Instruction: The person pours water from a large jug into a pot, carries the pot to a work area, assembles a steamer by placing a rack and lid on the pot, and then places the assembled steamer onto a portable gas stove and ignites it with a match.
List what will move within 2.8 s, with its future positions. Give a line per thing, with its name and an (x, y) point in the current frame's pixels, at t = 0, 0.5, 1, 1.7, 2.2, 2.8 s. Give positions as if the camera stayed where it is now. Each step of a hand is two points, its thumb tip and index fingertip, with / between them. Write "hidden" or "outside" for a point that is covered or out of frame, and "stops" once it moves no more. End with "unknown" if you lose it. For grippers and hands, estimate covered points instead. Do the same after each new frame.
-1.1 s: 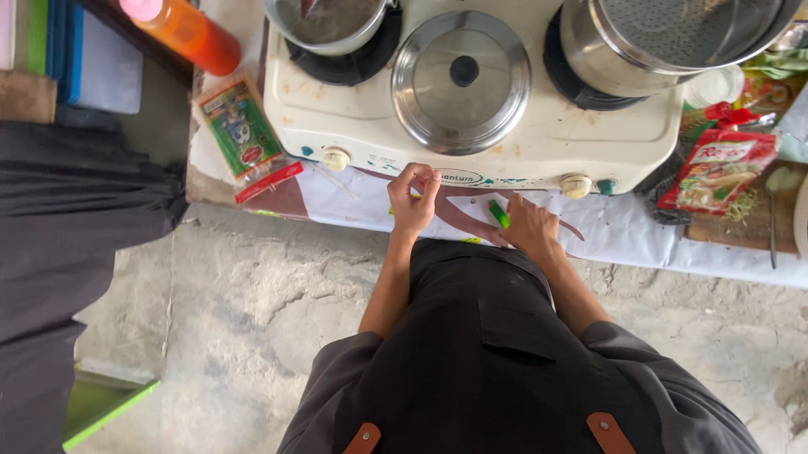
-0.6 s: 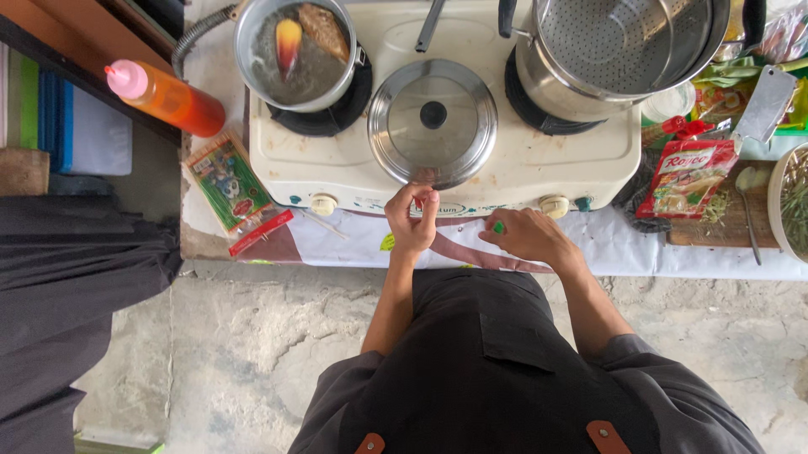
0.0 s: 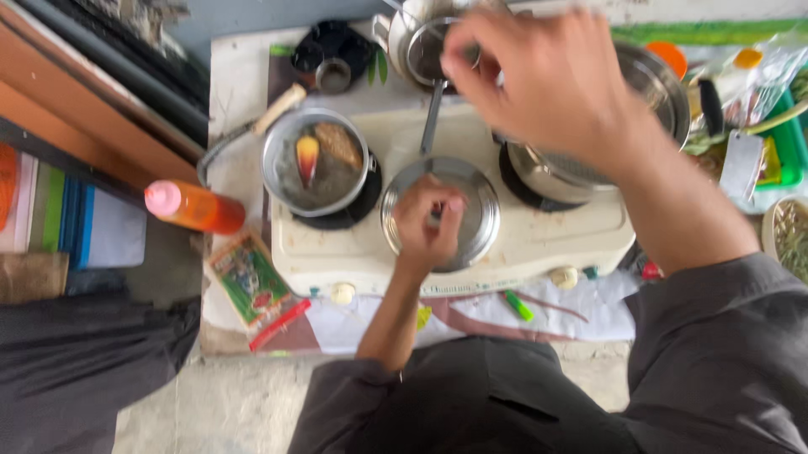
long steel ladle: (401, 10) (401, 10) (425, 33) outside outside (419, 114)
long-handled mesh strainer: (437, 73) (437, 73) (437, 73) (436, 59) stops
left hand: (458, 197)/(455, 199) (453, 188)/(455, 198) (439, 191)/(436, 204) (445, 186)/(445, 197) (457, 148)/(460, 154) (476, 249)/(476, 249)
right hand: (466, 71)/(480, 67) outside (386, 12)/outside outside outside (458, 165)/(464, 168)

